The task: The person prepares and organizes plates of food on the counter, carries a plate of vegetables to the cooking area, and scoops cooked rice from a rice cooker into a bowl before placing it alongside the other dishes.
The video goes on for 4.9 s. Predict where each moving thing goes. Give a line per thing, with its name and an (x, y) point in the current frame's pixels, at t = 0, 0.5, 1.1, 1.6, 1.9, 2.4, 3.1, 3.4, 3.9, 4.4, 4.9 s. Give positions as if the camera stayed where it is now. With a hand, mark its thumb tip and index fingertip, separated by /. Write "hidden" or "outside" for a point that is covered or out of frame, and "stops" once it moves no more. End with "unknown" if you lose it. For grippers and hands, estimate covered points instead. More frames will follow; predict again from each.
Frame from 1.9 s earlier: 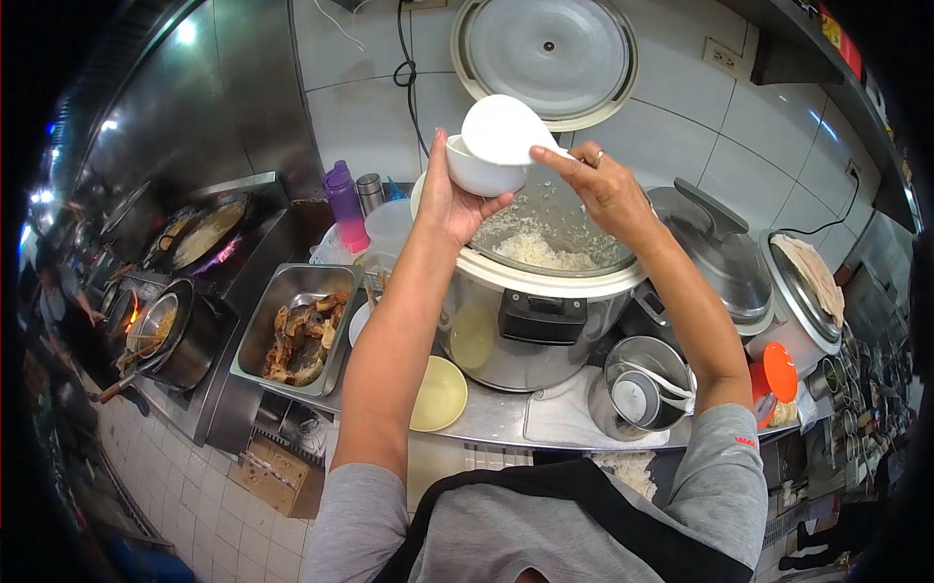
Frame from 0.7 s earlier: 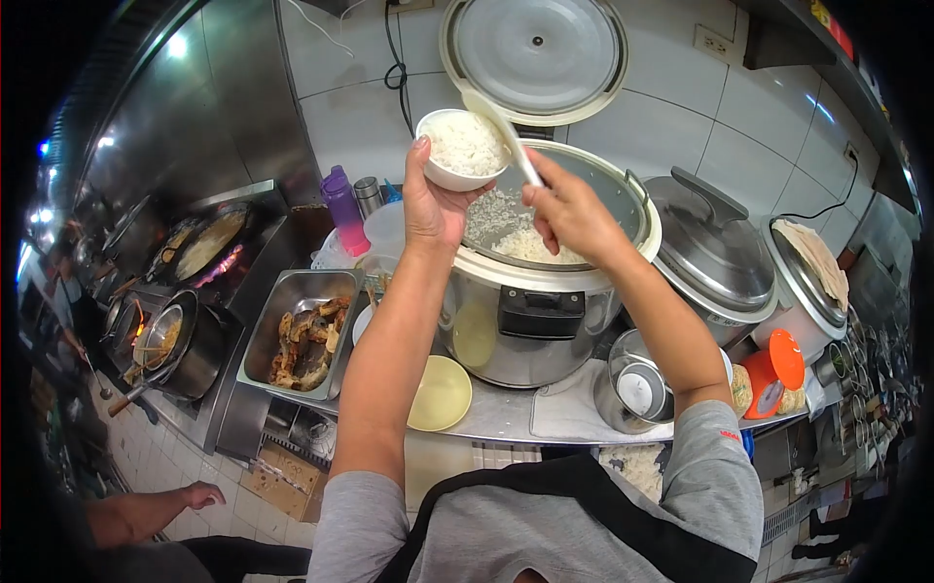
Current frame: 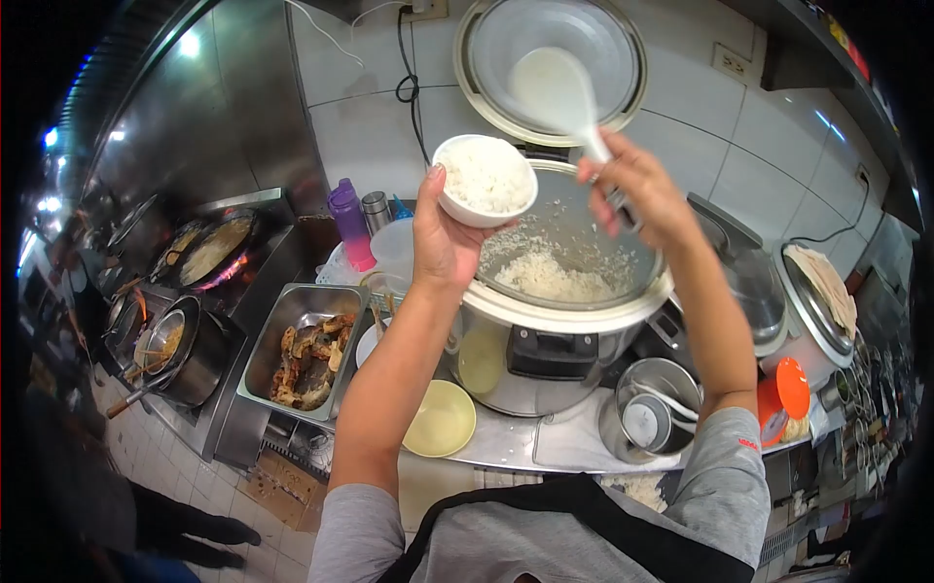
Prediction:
small white bowl of rice: (485, 181) (496, 209) (453, 202) (430, 458) (438, 473) (430, 511) outside outside hidden hidden hidden
white rice paddle: (569, 109) (655, 58) (674, 7) (576, 422) (477, 513) (672, 419) hidden hidden hidden hidden hidden
large rice cooker lid: (555, 61) (553, 61) (557, 82) (552, 228) (552, 228) (552, 228) (552, 228) (552, 228) hidden hidden hidden
left hand: (440, 168)/(465, 153) (439, 169)/(481, 159) (384, 209)/(429, 174) (375, 444)/(416, 434) (383, 462)/(422, 449) (397, 500)/(436, 497) outside outside unknown
right hand: (593, 163)/(587, 128) (638, 75)/(647, 70) (675, 37)/(674, 12) (589, 430)/(579, 405) (493, 536)/(506, 526) (677, 455)/(689, 435) outside outside unknown

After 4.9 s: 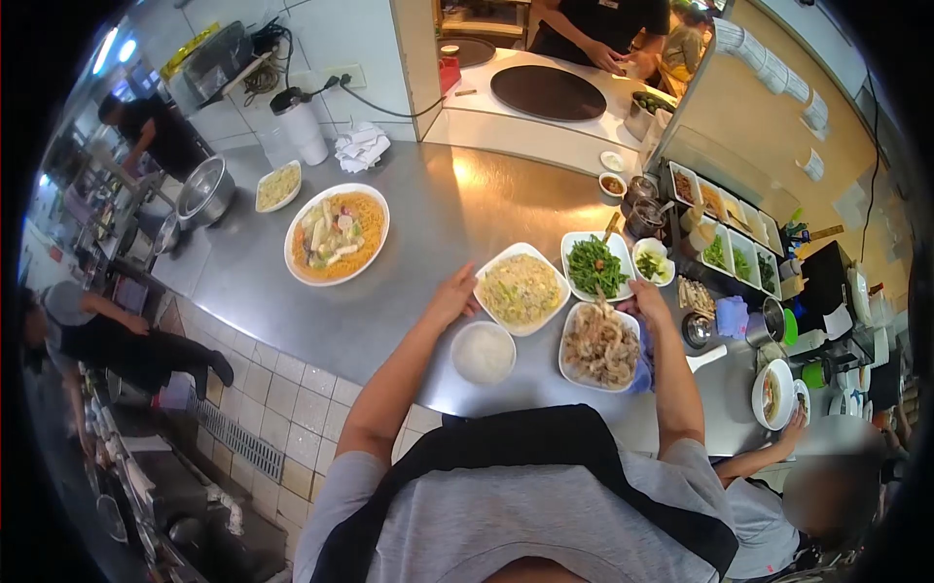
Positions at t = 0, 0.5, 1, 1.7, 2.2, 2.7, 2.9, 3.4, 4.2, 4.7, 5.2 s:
small white bowl of rice: (483, 353) (483, 353) (483, 353) (486, 317) (477, 170) stops
square plate of fried rice: (521, 289) (473, 197) (488, 133) stops
square plate of green vegetables: (597, 267) (556, 196) (551, 143) stops
square plate of fried meat: (601, 347) (601, 347) (601, 347) (583, 326) (540, 209) (536, 181) stops
large round plate of crispy noodles: (337, 233) (337, 233) (337, 233) (337, 233) (337, 233) (338, 233) (339, 232) (413, 286) (473, 310) stops
wooden clothespin: hidden hidden hidden (623, 242) (623, 242) (623, 242) (623, 242) (623, 242) (623, 242) (618, 240) (694, 306)
left hand: (473, 285)/(478, 275) (443, 207)/(447, 193) (456, 181)/(456, 177) (461, 324)/(464, 298) (443, 217)/(436, 208) (336, 264)/(346, 264) (340, 270)/(345, 267) (401, 343)/(399, 332) (442, 362)/(410, 351) stops
right hand: (630, 280)/(621, 284) (587, 212)/(582, 209) (591, 184)/(590, 180) (610, 358)/(607, 348) (567, 234)/(570, 230) (562, 266)/(563, 251) (612, 341)/(615, 325) (696, 285)/(697, 269) (642, 341)/(640, 336) (602, 243)/(603, 241) (691, 301)/(688, 289)

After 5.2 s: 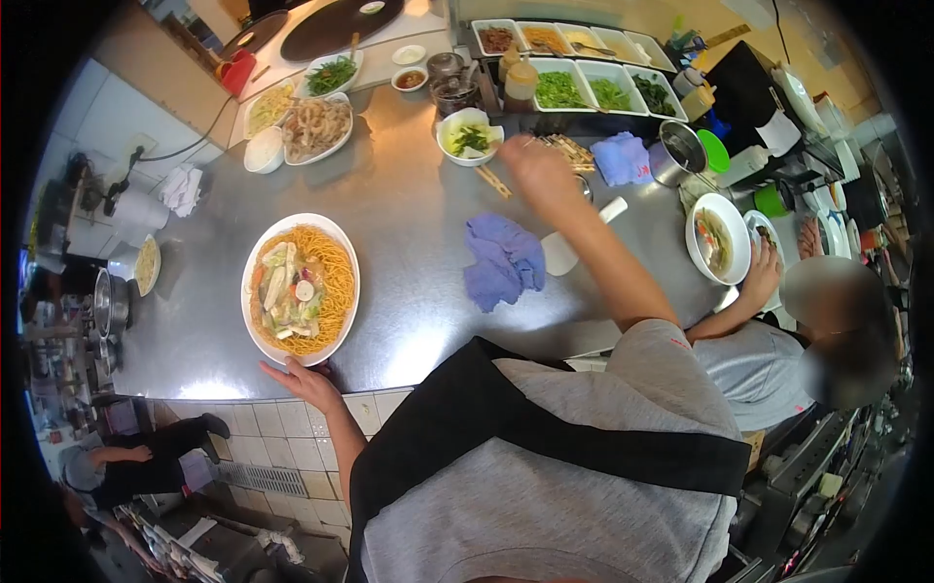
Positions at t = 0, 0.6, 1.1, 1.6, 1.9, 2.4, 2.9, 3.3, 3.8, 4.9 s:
large round plate of crispy noodles: (301, 289) (298, 293) (297, 291) (249, 274) (235, 273) (249, 276) stops
left hand: (287, 359)/(264, 360) (285, 361)/(263, 362) (283, 358)/(263, 359) (217, 326)/(206, 317) (205, 323)/(194, 309) (321, 428)/(317, 399) (341, 418)/(332, 404) (339, 438)/(329, 420) (336, 440)/(324, 421) (316, 429)/(313, 408)
right hand: (518, 167)/(508, 155) (594, 176)/(594, 169) (593, 171)/(597, 166) (483, 193)/(499, 190) (430, 316)/(446, 317) (403, 416)/(417, 412) (535, 393)/(536, 381) (533, 375)/(516, 358) (458, 416)/(442, 405) (402, 419)/(402, 415)

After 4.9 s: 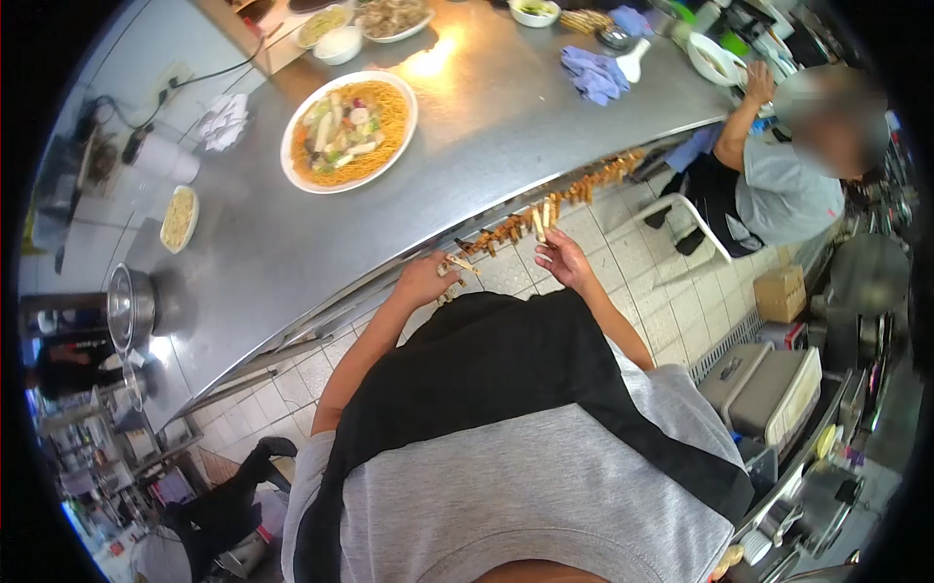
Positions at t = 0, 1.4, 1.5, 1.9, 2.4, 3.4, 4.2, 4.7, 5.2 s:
large round plate of crispy noodles: (350, 131) (421, 135) (429, 136) (429, 122) (417, 122) stops
metal garnish spoon: hidden hidden hidden hidden outside outside (408, 64) (445, 63) outside
wooden clothespin: (540, 223) (377, 61) stops
left hand: (458, 276)/(444, 262) (449, 180)/(429, 177) (460, 177)/(439, 174) (475, 160)/(468, 160) (349, 210)/(342, 205) (340, 210)/(336, 205) (341, 207)/(341, 201) stops
right hand: (549, 230)/(544, 231) (450, 56)/(459, 58) (466, 67)/(473, 72) outside outside outside (432, 48)/(424, 50) (469, 44)/(457, 45) outside

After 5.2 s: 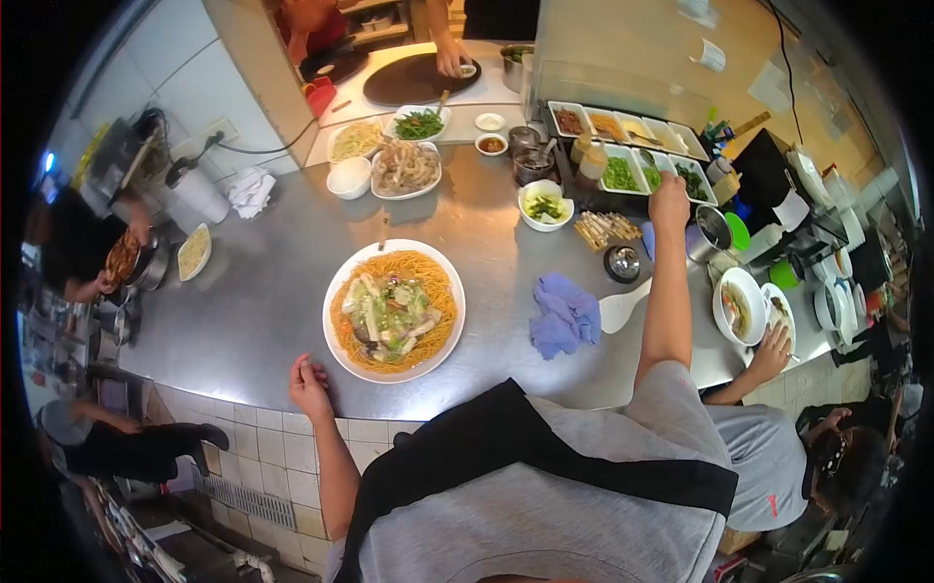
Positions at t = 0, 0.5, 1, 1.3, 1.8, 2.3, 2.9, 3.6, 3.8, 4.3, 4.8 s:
large round plate of crispy noodles: (394, 310) (394, 310) (394, 310) (394, 310) (395, 311) (328, 277) (285, 226) stops
crumpled blue cleaning cloth: (563, 315) (563, 315) (563, 315) (563, 315) (563, 315) (563, 315) (544, 302) (434, 401) (567, 314) (447, 402) (458, 377)
squeeze bottle of brown sauce: (591, 163) (586, 153) (453, 253) (442, 278) (601, 146) (595, 166) stops
wooden clothespin: (384, 233) (384, 233) (384, 233) (384, 233) (384, 233) (319, 210) (284, 174) stops
left hand: (305, 361)/(309, 354) (303, 363)/(306, 355) (302, 360)/(307, 355) (303, 362)/(307, 355) (362, 367)/(357, 351) (301, 327)/(287, 314) (263, 312)/(262, 306) (311, 450)/(314, 437) (323, 456)/(326, 444) (429, 462)/(431, 446) (478, 400)/(462, 371)
right hand: (662, 186)/(662, 174) (572, 164)/(596, 153) (459, 260)/(447, 247) (450, 298)/(435, 276) (580, 146)/(605, 129) (591, 188)/(609, 160) (549, 302)/(550, 283) (448, 398)/(424, 387) (556, 336)/(551, 316) (484, 405)/(473, 378) (656, 319)/(656, 305)

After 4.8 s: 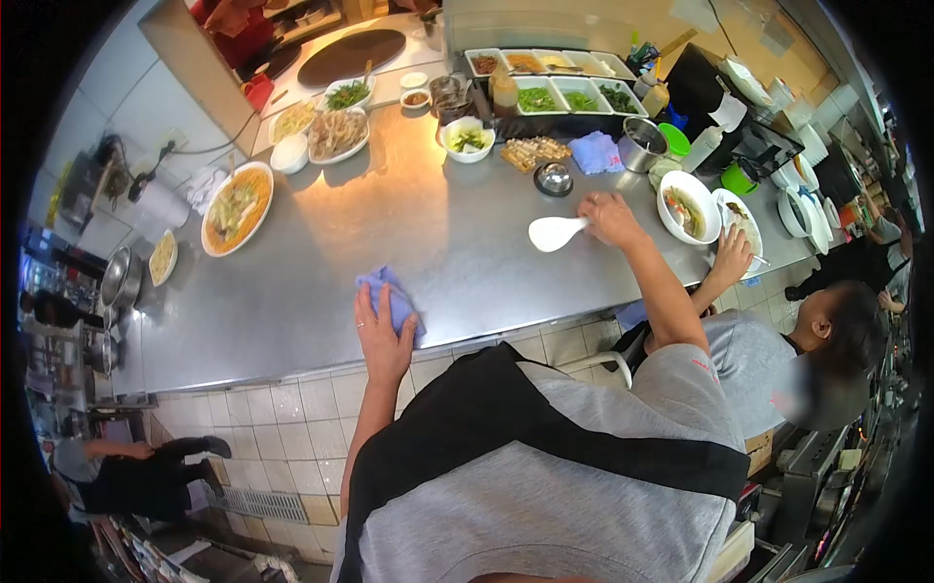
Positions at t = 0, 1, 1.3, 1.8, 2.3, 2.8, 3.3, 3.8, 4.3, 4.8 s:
crumpled blue cleaning cloth: (391, 300) (435, 276) (467, 253) (540, 231) stops
white rice paddle: (559, 230) (647, 131) (647, 131) hidden hidden hidden hidden hidden hidden hidden
left hand: (412, 318)/(390, 290) (391, 269)/(379, 253) (294, 361)/(293, 353) (340, 304)/(331, 299) (351, 291)/(333, 286) (354, 289)/(333, 284) (354, 289)/(333, 286) (353, 291)/(331, 285) (348, 296)/(330, 292) (339, 311)/(326, 300)
right hand: (591, 223)/(588, 209) (436, 277)/(424, 251) (471, 257)/(461, 238) (564, 56)/(562, 34) outside outside outside outside (354, 207)/(344, 201) (356, 236)/(350, 220)

